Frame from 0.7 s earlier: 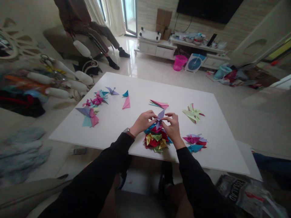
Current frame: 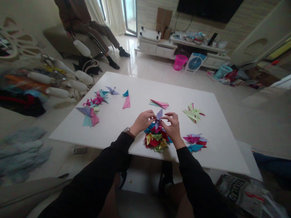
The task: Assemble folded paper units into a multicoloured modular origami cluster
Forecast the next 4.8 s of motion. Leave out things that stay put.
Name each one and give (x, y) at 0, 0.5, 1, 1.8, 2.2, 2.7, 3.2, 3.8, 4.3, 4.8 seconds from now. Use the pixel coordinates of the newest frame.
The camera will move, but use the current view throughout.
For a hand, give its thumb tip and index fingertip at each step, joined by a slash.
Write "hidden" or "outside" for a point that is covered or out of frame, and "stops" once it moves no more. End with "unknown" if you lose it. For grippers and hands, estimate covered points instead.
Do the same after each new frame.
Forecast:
lavender origami crane: (159, 117) (157, 118) (158, 118) (158, 118) (159, 119) (165, 119) (191, 130) (189, 131) stops
right hand: (161, 120)/(160, 119) (161, 120)/(161, 120) (161, 120)/(160, 120) (161, 121)/(160, 120) (161, 122)/(160, 121) (166, 121)/(164, 121) (194, 131)/(191, 130) (195, 133)/(192, 130) (174, 123)/(172, 121) (159, 125)/(156, 112)

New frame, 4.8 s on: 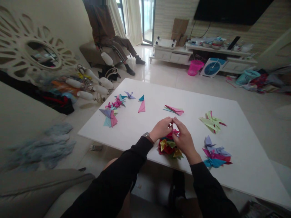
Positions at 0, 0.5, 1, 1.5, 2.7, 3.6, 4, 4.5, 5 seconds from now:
left hand: (171, 127)/(174, 125) (174, 129)/(176, 129) (173, 130)/(174, 132) (172, 130)/(173, 132) (170, 126)/(177, 124) (174, 129)/(180, 127) (175, 128)/(180, 125) (180, 128)/(180, 125) (178, 129)/(178, 126)
right hand: (175, 132)/(173, 118) (171, 133)/(176, 116) (169, 134)/(175, 117) (168, 134)/(175, 117) (172, 133)/(175, 117) (173, 132)/(179, 116) (171, 131)/(180, 115) (169, 132)/(182, 115) (169, 133)/(179, 116)

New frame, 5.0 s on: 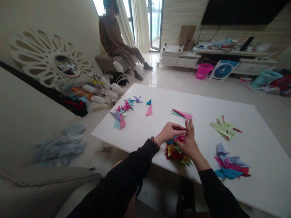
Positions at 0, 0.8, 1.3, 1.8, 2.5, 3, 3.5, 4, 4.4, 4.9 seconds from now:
small teal folded paper unit: (149, 102) (149, 102) (149, 102) (150, 102) (188, 134) (187, 134) (188, 135) (201, 142) (198, 150) (197, 150)
left hand: (187, 134)/(186, 131) (195, 147)/(193, 142) (150, 108)/(149, 105) (153, 104)/(151, 103) (181, 134)/(186, 133) (183, 135)/(188, 133) (182, 135)/(188, 134) (182, 133)/(189, 129) stops
right hand: (177, 137)/(187, 121) (182, 141)/(189, 123) (187, 138)/(197, 122) (189, 137)/(196, 122) (196, 134)/(194, 131) (190, 134)/(188, 133) (189, 135)/(188, 135) (205, 145)/(203, 145) (202, 152)/(200, 151) (200, 145)/(199, 146)

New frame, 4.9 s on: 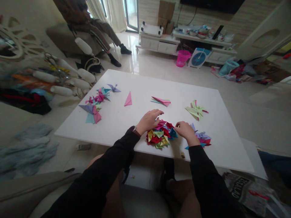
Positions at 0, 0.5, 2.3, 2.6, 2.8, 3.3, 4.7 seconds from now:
pink folded paper triangle: (128, 100) (128, 100) hidden (143, 99) (160, 100) (169, 111) (165, 111)
left hand: (159, 118)/(164, 115) (154, 118)/(158, 113) unknown
right hand: (176, 128)/(176, 129) (173, 125)/(173, 125) (168, 124)/(169, 126) (169, 121)/(168, 122) (165, 116)/(166, 114) (170, 110)/(169, 113) (167, 114)/(170, 113)

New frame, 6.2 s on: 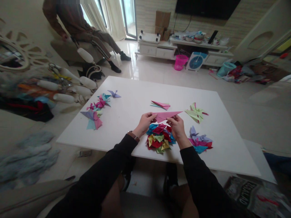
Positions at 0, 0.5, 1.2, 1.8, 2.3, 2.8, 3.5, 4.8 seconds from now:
pink folded paper triangle: (164, 116) (164, 116) (164, 115) (164, 116) (164, 116) (164, 115) (164, 112) (162, 103)
left hand: (159, 114)/(157, 117) (159, 114)/(157, 118) (157, 114)/(155, 117) (157, 114)/(155, 118) (156, 112)/(155, 117) (157, 113)/(154, 117) (164, 122)/(166, 115) (140, 103)/(140, 106)
right hand: (167, 118)/(169, 117) (167, 118)/(169, 117) (168, 118)/(169, 118) (169, 118)/(170, 117) (169, 118)/(170, 117) (169, 117)/(170, 117) (164, 117)/(164, 115) (165, 105)/(169, 106)

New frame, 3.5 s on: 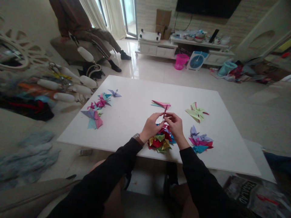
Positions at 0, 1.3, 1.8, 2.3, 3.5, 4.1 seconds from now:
pink folded paper triangle: (165, 111) (164, 103) stops
lavender folded paper triangle: (89, 114) (89, 114) (89, 114) (89, 114) (113, 104) (161, 114)
left hand: (164, 121)/(166, 114) (141, 103)/(140, 106) (141, 104)/(140, 106) (129, 100)/(130, 102) (119, 98)/(121, 95) (150, 116)/(154, 115)
right hand: (164, 117)/(164, 114) (166, 105)/(170, 105) unknown

